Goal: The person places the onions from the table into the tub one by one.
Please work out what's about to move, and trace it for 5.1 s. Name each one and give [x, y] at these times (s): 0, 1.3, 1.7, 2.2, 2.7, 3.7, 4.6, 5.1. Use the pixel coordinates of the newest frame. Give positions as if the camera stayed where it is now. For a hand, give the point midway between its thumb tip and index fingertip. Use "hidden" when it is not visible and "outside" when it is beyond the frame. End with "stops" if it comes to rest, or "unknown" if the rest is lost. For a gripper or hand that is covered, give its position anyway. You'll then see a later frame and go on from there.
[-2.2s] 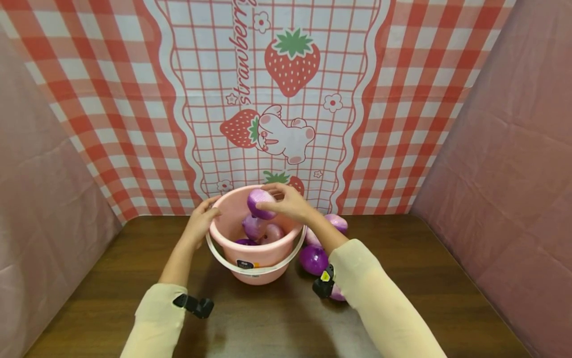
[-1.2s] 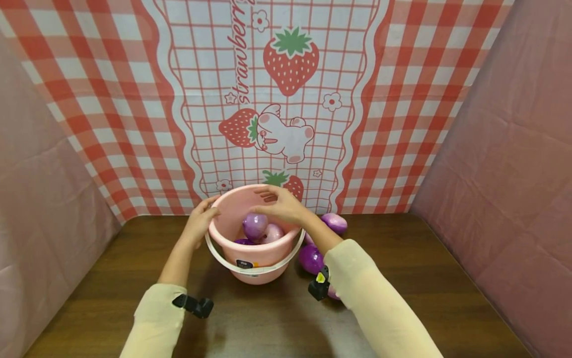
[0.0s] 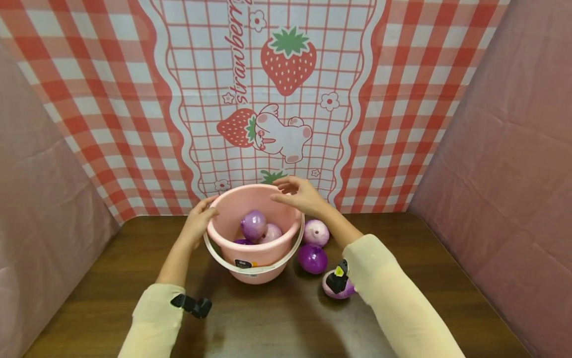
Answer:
large white and purple onion: [338, 285] [338, 285] [338, 285] [338, 285] [338, 285] [343, 284] [344, 281] [345, 263]
right hand: [278, 191] [309, 201] [316, 210] [325, 221] [332, 243] [336, 272] [337, 275] [340, 256]

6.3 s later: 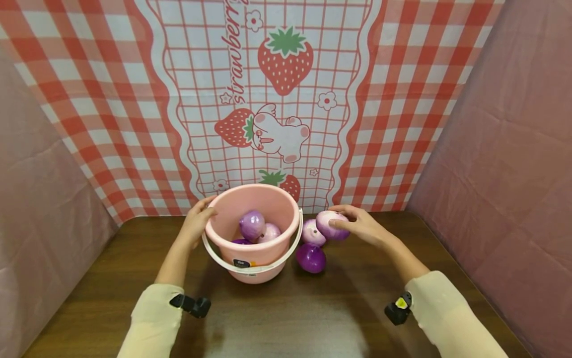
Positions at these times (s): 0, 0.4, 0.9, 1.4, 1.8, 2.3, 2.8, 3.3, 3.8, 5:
large white and purple onion: [333, 225] [329, 216] [323, 204] [318, 195] [311, 191] [305, 191] [300, 190] [293, 189] [286, 189] [268, 193]
right hand: [334, 216] [331, 207] [327, 195] [321, 187] [316, 182] [310, 181] [304, 182] [298, 180] [291, 180] [272, 184]

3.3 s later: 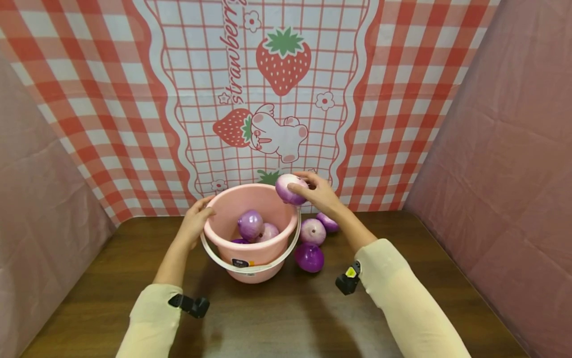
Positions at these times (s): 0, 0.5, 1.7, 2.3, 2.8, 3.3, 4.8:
large white and purple onion: [291, 189] [285, 188] [267, 193] [259, 197] [251, 199] [246, 203] [244, 214]
right hand: [296, 180] [289, 179] [271, 184] [263, 189] [255, 191] [248, 195] [243, 212]

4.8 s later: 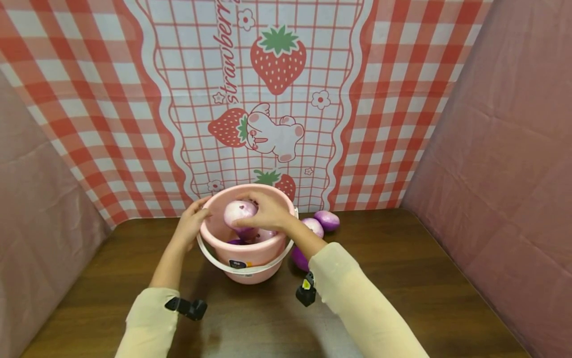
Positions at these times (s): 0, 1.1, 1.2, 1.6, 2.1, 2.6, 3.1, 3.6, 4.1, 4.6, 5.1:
right hand: [239, 212] [243, 202] [244, 201] [247, 197] [265, 191] [279, 192] [292, 193] [304, 200] [309, 212] [312, 225] [314, 237]

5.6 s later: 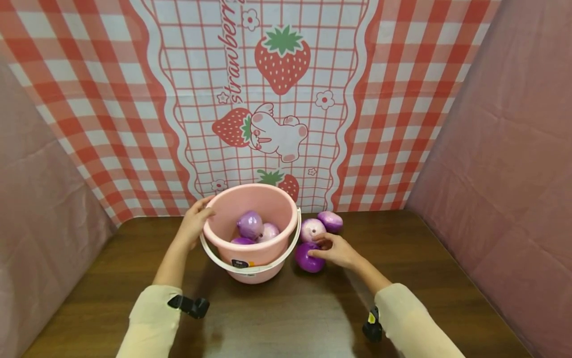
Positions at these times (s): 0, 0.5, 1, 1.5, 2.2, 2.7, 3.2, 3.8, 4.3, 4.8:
dark purple onion: [310, 258] [310, 257] [309, 257] [313, 251] [317, 236] [320, 229] [322, 223] [323, 216] [321, 209] [318, 204]
right hand: [316, 246] [315, 250] [316, 250] [320, 244] [324, 229] [326, 222] [329, 217] [331, 210] [329, 203] [325, 198]

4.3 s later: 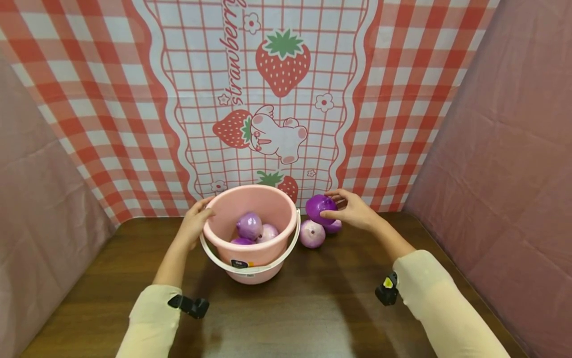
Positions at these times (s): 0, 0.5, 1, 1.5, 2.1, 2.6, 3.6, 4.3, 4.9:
dark purple onion: [321, 210] [318, 205] [314, 202] [307, 199] [297, 196] [290, 197] [280, 197] [272, 201] [266, 203]
right hand: [328, 204] [324, 199] [321, 196] [313, 193] [304, 191] [297, 191] [287, 192] [279, 195] [274, 197]

